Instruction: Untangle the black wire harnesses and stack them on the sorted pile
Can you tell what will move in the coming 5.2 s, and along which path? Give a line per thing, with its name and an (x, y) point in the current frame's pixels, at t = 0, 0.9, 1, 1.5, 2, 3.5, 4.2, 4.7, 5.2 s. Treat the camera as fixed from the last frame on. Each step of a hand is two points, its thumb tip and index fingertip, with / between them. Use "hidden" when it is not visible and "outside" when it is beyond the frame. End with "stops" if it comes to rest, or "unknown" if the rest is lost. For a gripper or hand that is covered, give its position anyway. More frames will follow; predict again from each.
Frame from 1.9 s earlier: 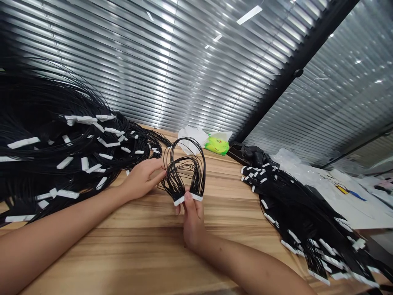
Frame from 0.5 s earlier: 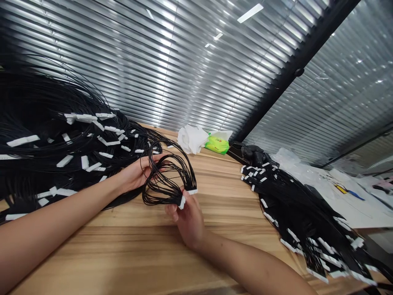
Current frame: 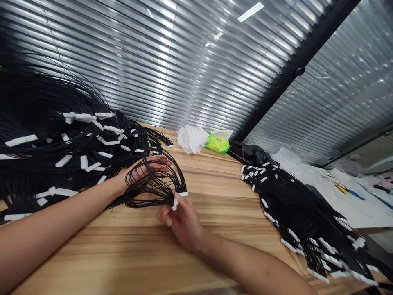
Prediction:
black wire harness with white connectors: (160, 180) (167, 176) (168, 176) (161, 179) (159, 181) (154, 183) (155, 183) (153, 186) (152, 187)
left hand: (164, 166)/(169, 162) (173, 171)/(175, 171) (173, 170)/(175, 171) (172, 171)/(172, 174) unknown
right hand: (176, 190)/(171, 206) (182, 188)/(174, 198) (181, 188)/(173, 199) (171, 191)/(165, 209) (171, 192)/(164, 203) (168, 196)/(165, 207) stops

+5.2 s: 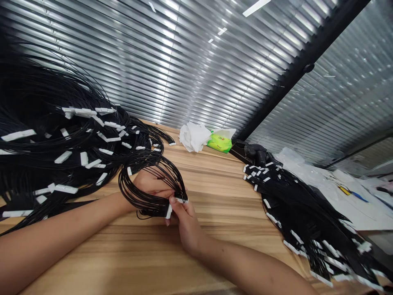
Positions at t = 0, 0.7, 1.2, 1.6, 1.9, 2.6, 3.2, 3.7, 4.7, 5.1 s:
black wire harness with white connectors: (154, 185) (171, 172) (176, 169) (176, 170) (177, 170) (179, 169) (183, 170) (183, 169) (188, 167) (188, 168)
right hand: (171, 195)/(166, 207) (182, 184)/(176, 198) (188, 185)/(180, 195) (189, 186)/(180, 194) (191, 188)/(180, 191) (194, 187)/(183, 191) (194, 182)/(186, 187) (194, 186)/(182, 190) (191, 180)/(185, 192) (192, 180)/(187, 189)

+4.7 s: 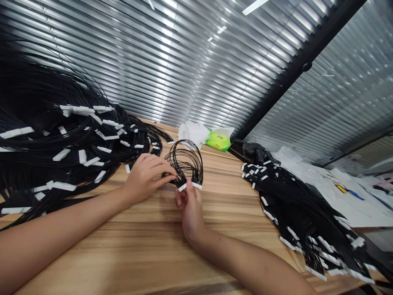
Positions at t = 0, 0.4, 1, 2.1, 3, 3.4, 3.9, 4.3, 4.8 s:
black wire harness with white connectors: (185, 165) (186, 166) (186, 167) (182, 167) (181, 167) (178, 169) (164, 174) (163, 175) (157, 181)
left hand: (174, 174)/(174, 174) (174, 177)/(179, 178) (175, 172)/(176, 173) (175, 183)/(176, 182) (177, 182)/(172, 182) (172, 183)/(157, 182) (148, 155)/(150, 148) (154, 145)/(154, 144) (151, 148)/(161, 145)
right hand: (189, 178)/(183, 190) (189, 178)/(185, 187) (186, 177)/(176, 190) (183, 178)/(176, 191) (181, 178)/(176, 192) (180, 178)/(173, 193) (172, 184)/(167, 200) (169, 187)/(166, 199) (167, 190)/(163, 197)

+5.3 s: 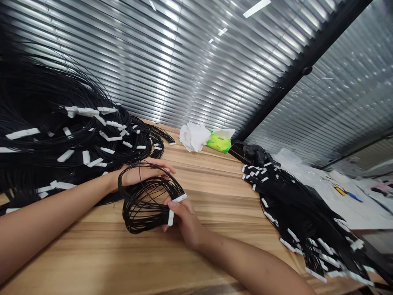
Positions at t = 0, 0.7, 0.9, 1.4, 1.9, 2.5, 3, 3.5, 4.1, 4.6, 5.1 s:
black wire harness with white connectors: (152, 199) (149, 204) (148, 205) (146, 203) (149, 205) (180, 172) (186, 171) (187, 171) (185, 170) (181, 172) (167, 178)
left hand: (170, 172)/(176, 172) (172, 179)/(175, 183) (171, 182)/(174, 187) (172, 185)/(169, 191) (176, 183)/(173, 187) (159, 159)/(154, 167) (172, 185)/(163, 186) (173, 188)/(180, 185) (176, 181)/(176, 184) (173, 183)/(161, 185) (157, 157)/(154, 160)
right hand: (168, 201)/(163, 212) (169, 200)/(163, 214) (168, 200)/(163, 216) (168, 205)/(161, 218) (172, 208)/(165, 222) (188, 184)/(182, 189) (194, 187)/(183, 188) (192, 186)/(180, 190) (186, 180)/(178, 189) (182, 180)/(178, 194) (176, 190)/(168, 194)

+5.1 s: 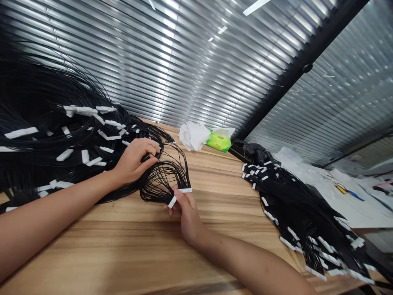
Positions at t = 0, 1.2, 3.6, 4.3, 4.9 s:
black wire harness with white connectors: (166, 177) (141, 202) (148, 195) (178, 173) (180, 172)
left hand: (156, 156)/(153, 159) (159, 147)/(174, 160) (162, 168)/(161, 169) (167, 161)/(164, 167) (163, 167)/(172, 168)
right hand: (175, 188)/(167, 193) (165, 201)/(160, 214) (173, 191)/(166, 202) (189, 184)/(180, 189) (186, 182)/(180, 188)

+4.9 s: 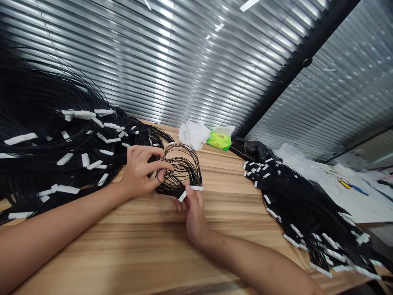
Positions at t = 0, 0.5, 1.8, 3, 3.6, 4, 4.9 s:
left hand: (164, 168)/(172, 169) (170, 180)/(182, 180) (169, 177)/(174, 179) (176, 192)/(188, 180) (176, 187)/(189, 177) (178, 184)/(185, 173) (176, 182)/(166, 182)

